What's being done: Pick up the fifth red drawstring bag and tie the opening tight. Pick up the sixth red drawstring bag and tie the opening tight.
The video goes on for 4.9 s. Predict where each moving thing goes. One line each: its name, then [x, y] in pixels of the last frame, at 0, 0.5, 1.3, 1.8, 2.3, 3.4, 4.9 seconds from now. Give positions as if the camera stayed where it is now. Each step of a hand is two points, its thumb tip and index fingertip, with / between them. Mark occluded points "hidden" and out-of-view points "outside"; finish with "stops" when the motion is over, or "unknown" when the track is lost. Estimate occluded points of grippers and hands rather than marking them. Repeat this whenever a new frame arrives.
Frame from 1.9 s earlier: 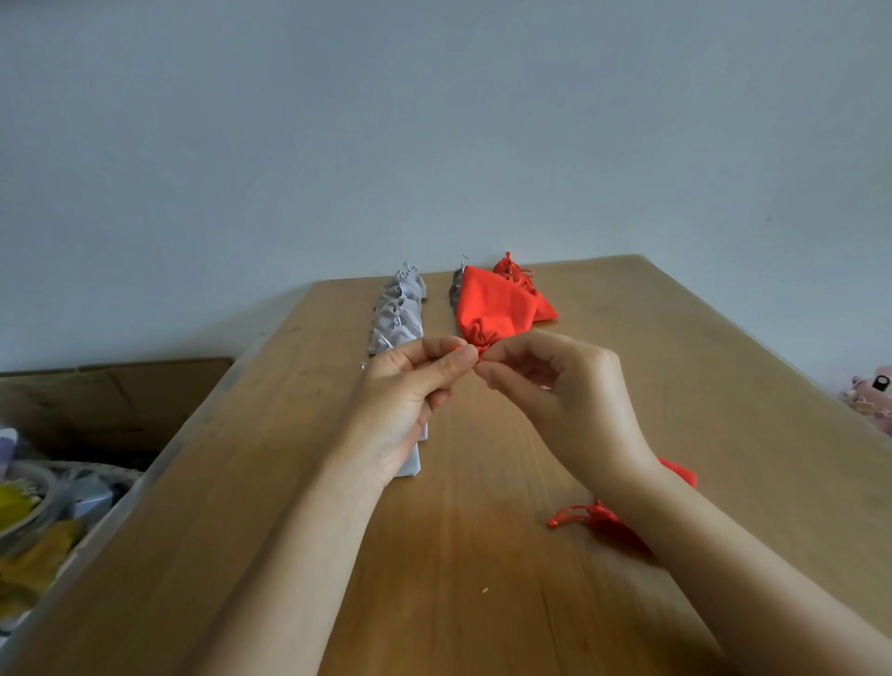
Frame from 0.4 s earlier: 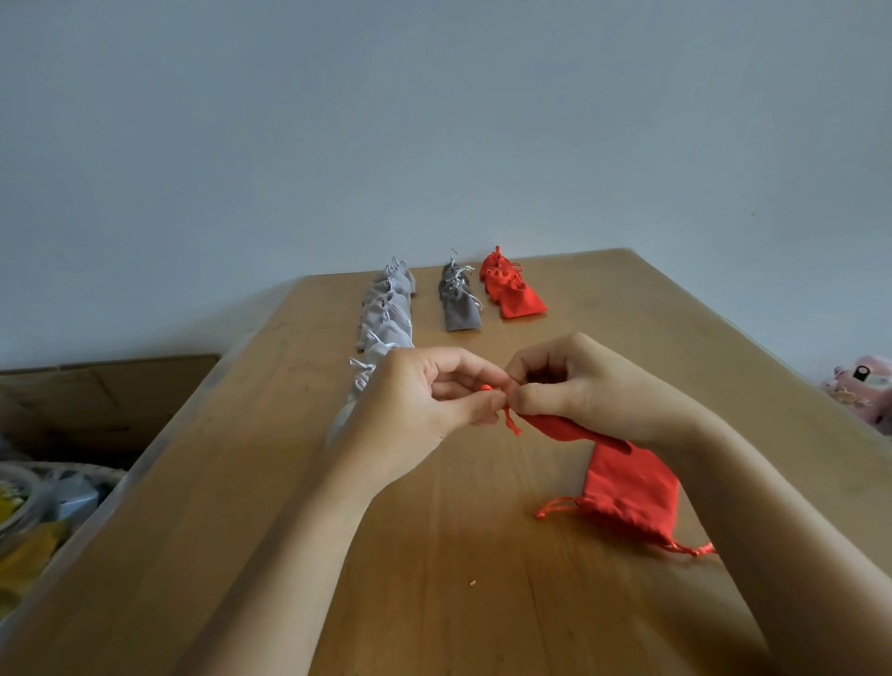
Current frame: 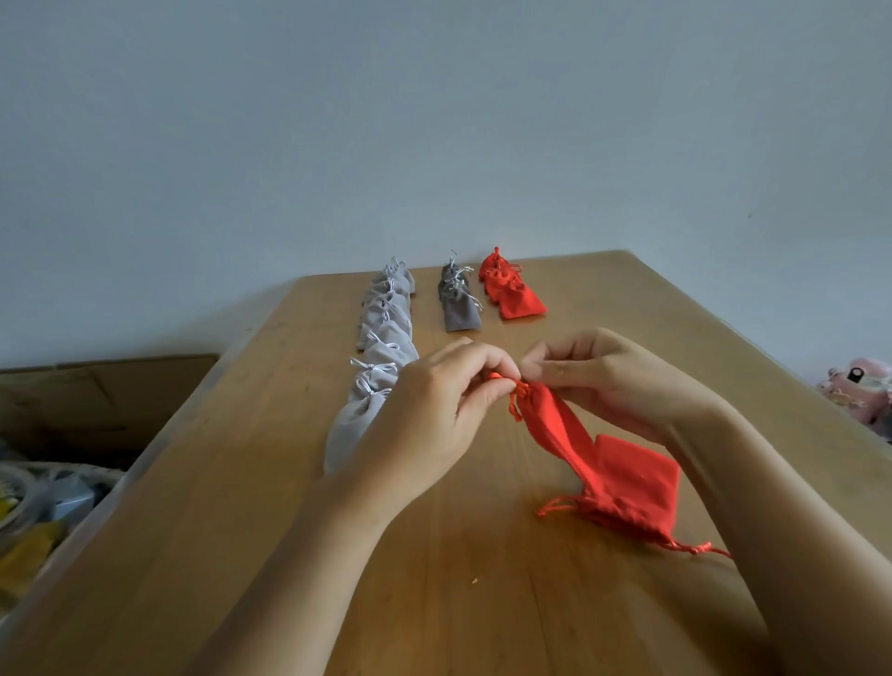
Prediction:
red drawstring bag: [560, 431] [638, 475] [549, 484] [523, 434] [520, 439] [490, 405] [531, 307]
red drawstring bag: [634, 488] [634, 488] [634, 488] [634, 488] [634, 488] [654, 486] [654, 326]
left hand: [510, 376]/[512, 373] [559, 402]/[566, 395] [530, 398]/[528, 395] [515, 377]/[505, 391] [506, 353]/[502, 381] [470, 379]/[482, 379] [511, 297]/[510, 305]
right hand: [524, 377]/[516, 397] [558, 405]/[540, 407] [536, 414]/[526, 415] [529, 377]/[526, 369] [532, 360]/[530, 352] [598, 469]/[588, 460] [644, 318]/[634, 323]

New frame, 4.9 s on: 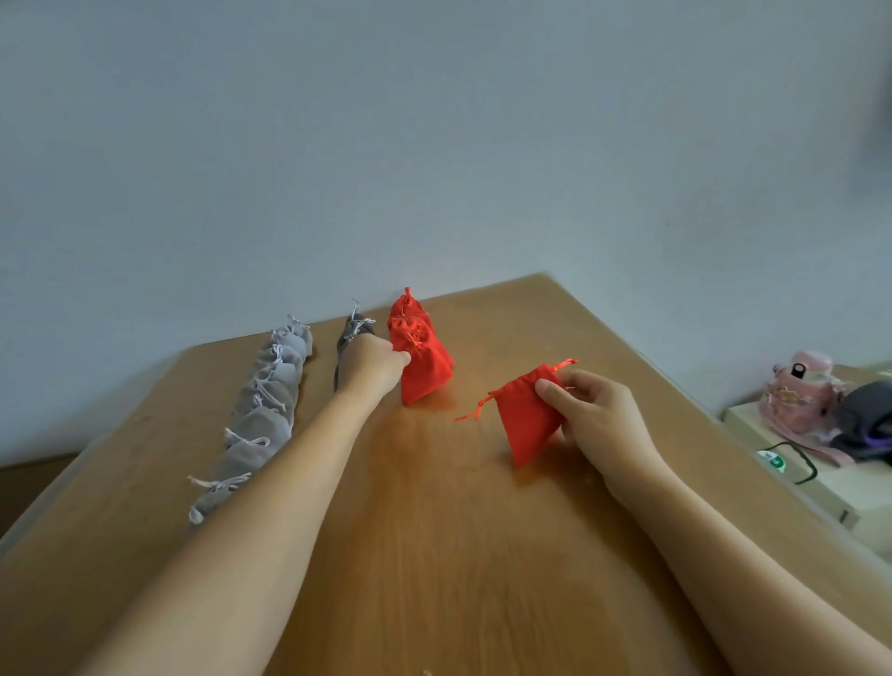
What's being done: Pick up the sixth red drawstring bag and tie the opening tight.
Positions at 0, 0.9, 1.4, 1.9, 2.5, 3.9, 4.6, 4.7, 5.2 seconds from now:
red drawstring bag: [528, 415] [338, 517] [272, 552] [292, 547] [293, 568] [273, 530] outside outside outside
left hand: [405, 358]/[400, 371] [327, 453]/[336, 440] [255, 470]/[260, 454] [274, 483]/[268, 459] [249, 487]/[253, 474] [188, 465]/[199, 466] [284, 529]/[291, 561] [285, 545]/[304, 556] [329, 583]/[292, 631]
right hand: [542, 378]/[532, 385] [381, 463]/[381, 472] [354, 460]/[340, 462] [363, 453]/[346, 440] [396, 435]/[379, 414] [461, 403]/[447, 402] [289, 539]/[265, 519] [285, 552]/[271, 525] [280, 545]/[291, 541]

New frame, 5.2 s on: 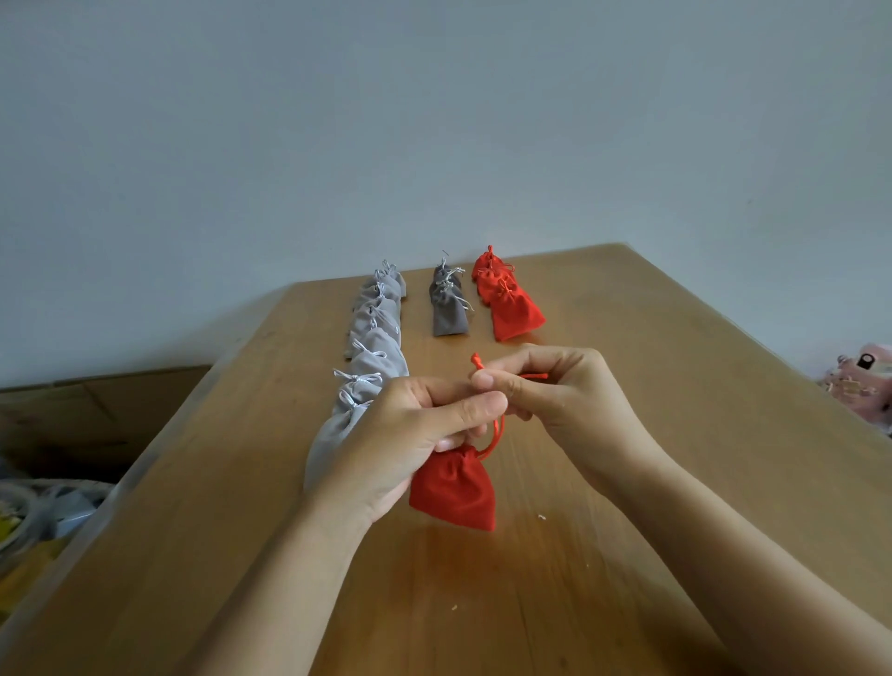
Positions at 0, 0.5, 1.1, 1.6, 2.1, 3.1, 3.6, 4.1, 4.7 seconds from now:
red drawstring bag: [454, 489] [464, 478] [457, 469] [465, 438] [471, 465] [536, 430] [530, 453] [525, 447] [497, 413]
left hand: [518, 407]/[499, 429] [478, 381]/[492, 402] [489, 423]/[484, 408] [458, 386]/[459, 378] [462, 381]/[460, 374] [515, 396]/[501, 411] [482, 369]/[498, 404] [511, 388]/[528, 410] [469, 370]/[484, 401]
right hand: [480, 381]/[476, 387] [480, 388]/[480, 378] [457, 439]/[466, 422] [485, 396]/[484, 413] [482, 401]/[463, 391] [555, 338]/[572, 365] [485, 364]/[478, 371] [491, 360]/[484, 353] [484, 377]/[476, 371]

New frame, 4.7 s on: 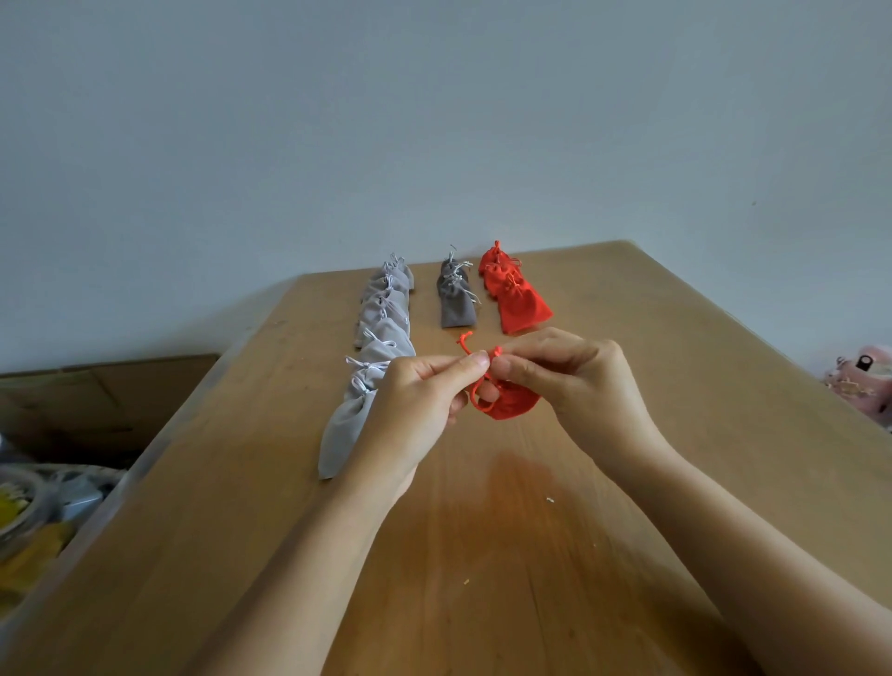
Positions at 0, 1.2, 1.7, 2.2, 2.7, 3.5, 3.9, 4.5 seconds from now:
red drawstring bag: [510, 397] [490, 395] [507, 369] [516, 403] [521, 417] [524, 421] [502, 353] [525, 334]
left hand: [483, 356]/[498, 385] [476, 372]/[485, 366] [490, 391]/[483, 378] [488, 389]/[461, 391] [506, 383]/[507, 386] [510, 385]/[496, 394] [535, 385]/[526, 397] [511, 357]/[510, 371]
right hand: [498, 362]/[489, 356] [520, 345]/[507, 352] [506, 367]/[484, 362] [499, 399]/[502, 397] [523, 396]/[510, 404] [522, 388]/[525, 398] [547, 356]/[540, 357] [546, 350]/[535, 337]

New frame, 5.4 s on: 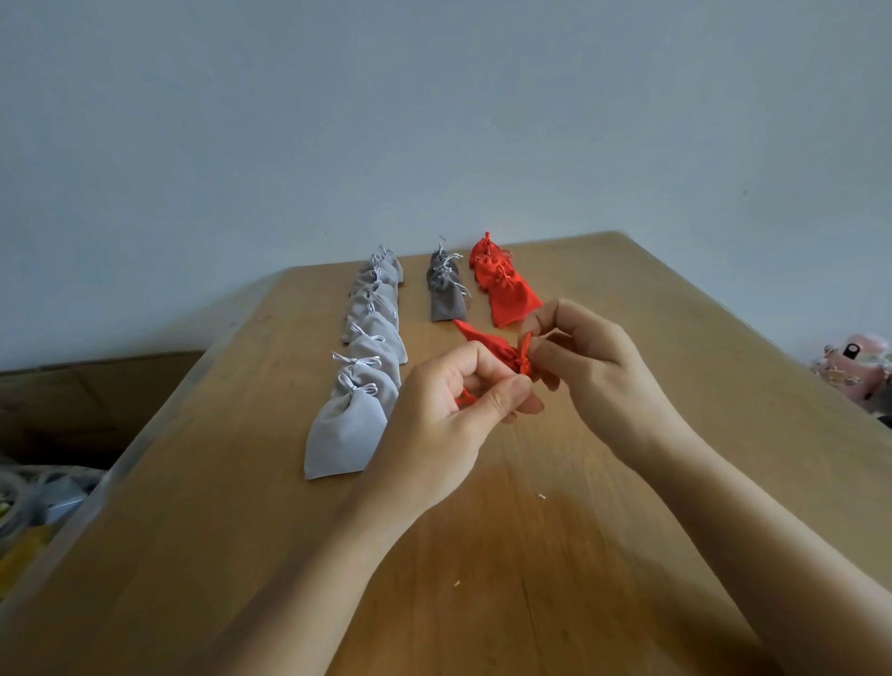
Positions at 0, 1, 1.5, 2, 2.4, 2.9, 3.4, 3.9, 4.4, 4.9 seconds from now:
red drawstring bag: [499, 350] [504, 392] [483, 445] [483, 438] [489, 414] [480, 405] [486, 389] [489, 374] [485, 339] [490, 350]
left hand: [528, 382]/[529, 398] [477, 360]/[483, 339] [467, 392]/[462, 392] [468, 420]/[479, 408] [480, 386]/[479, 385] [474, 372]/[480, 359] [479, 354]/[483, 345] [470, 374]/[481, 363] [469, 378]/[469, 371] [484, 392]/[471, 372]
right hand: [527, 345]/[524, 351] [509, 363]/[506, 363] [476, 398]/[472, 393] [468, 395]/[458, 396] [485, 372]/[476, 369] [474, 386]/[470, 359] [484, 368]/[484, 370] [479, 376]/[474, 370] [481, 367]/[476, 368] [485, 359]/[479, 366]

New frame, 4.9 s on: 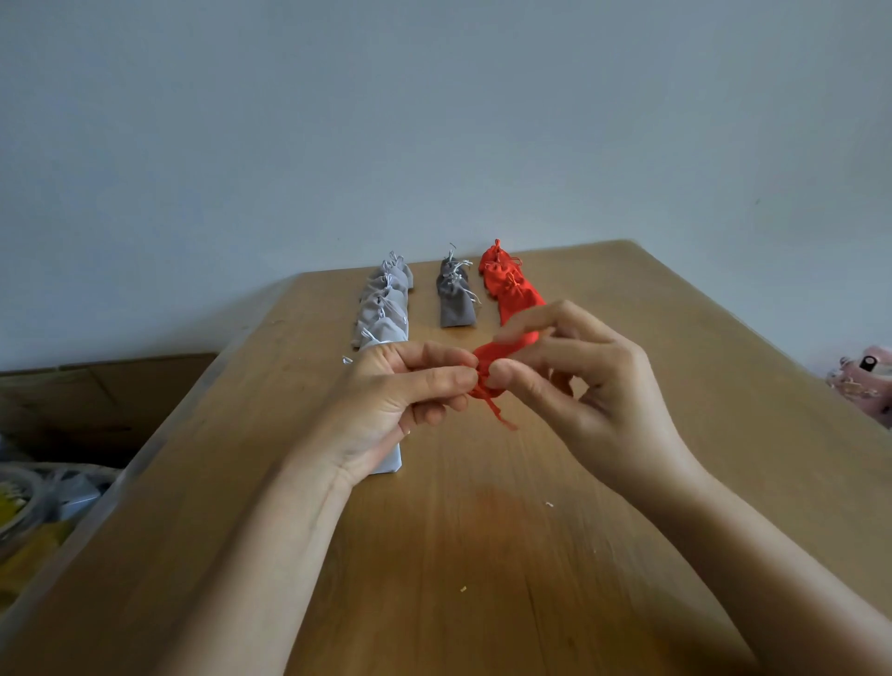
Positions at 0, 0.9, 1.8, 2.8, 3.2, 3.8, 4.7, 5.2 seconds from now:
red drawstring bag: [499, 357] [526, 442] [597, 479] [601, 506] [596, 504] [569, 487] [559, 504] [522, 449]
left hand: [493, 399]/[480, 378] [510, 416]/[513, 402] [537, 444]/[543, 432] [532, 458]/[535, 440] [520, 465]/[521, 440] [504, 452]/[496, 421] [514, 439]/[514, 442] [520, 397]/[518, 392]
right hand: [494, 366]/[488, 373] [512, 400]/[503, 423] [532, 437]/[530, 438] [524, 457]/[511, 451] [522, 461]/[514, 458] [496, 440]/[495, 446] [532, 433]/[541, 427] [535, 391]/[543, 387]

